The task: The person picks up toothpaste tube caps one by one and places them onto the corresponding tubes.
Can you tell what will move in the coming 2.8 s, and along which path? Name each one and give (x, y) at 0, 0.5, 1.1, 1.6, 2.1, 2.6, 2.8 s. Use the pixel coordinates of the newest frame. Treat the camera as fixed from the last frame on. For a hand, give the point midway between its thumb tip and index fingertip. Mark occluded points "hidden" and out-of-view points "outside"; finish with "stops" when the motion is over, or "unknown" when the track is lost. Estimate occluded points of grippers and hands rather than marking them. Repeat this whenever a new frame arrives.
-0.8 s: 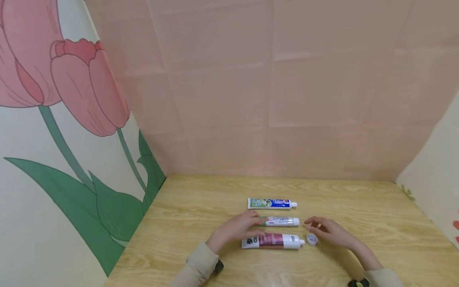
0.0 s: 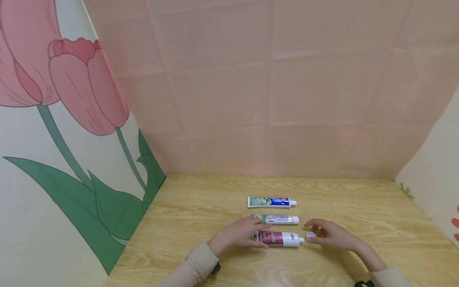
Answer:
white toothpaste cap: (311, 237) (311, 237) (311, 236) (312, 234) (312, 232) (311, 225) (310, 224)

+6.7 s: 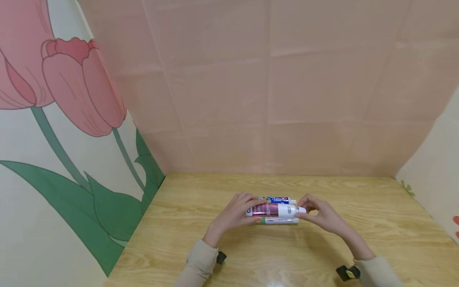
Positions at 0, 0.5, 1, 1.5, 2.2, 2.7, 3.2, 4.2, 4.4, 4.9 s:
right hand: (307, 212) (308, 206) (308, 202) (309, 203) (310, 209) stops

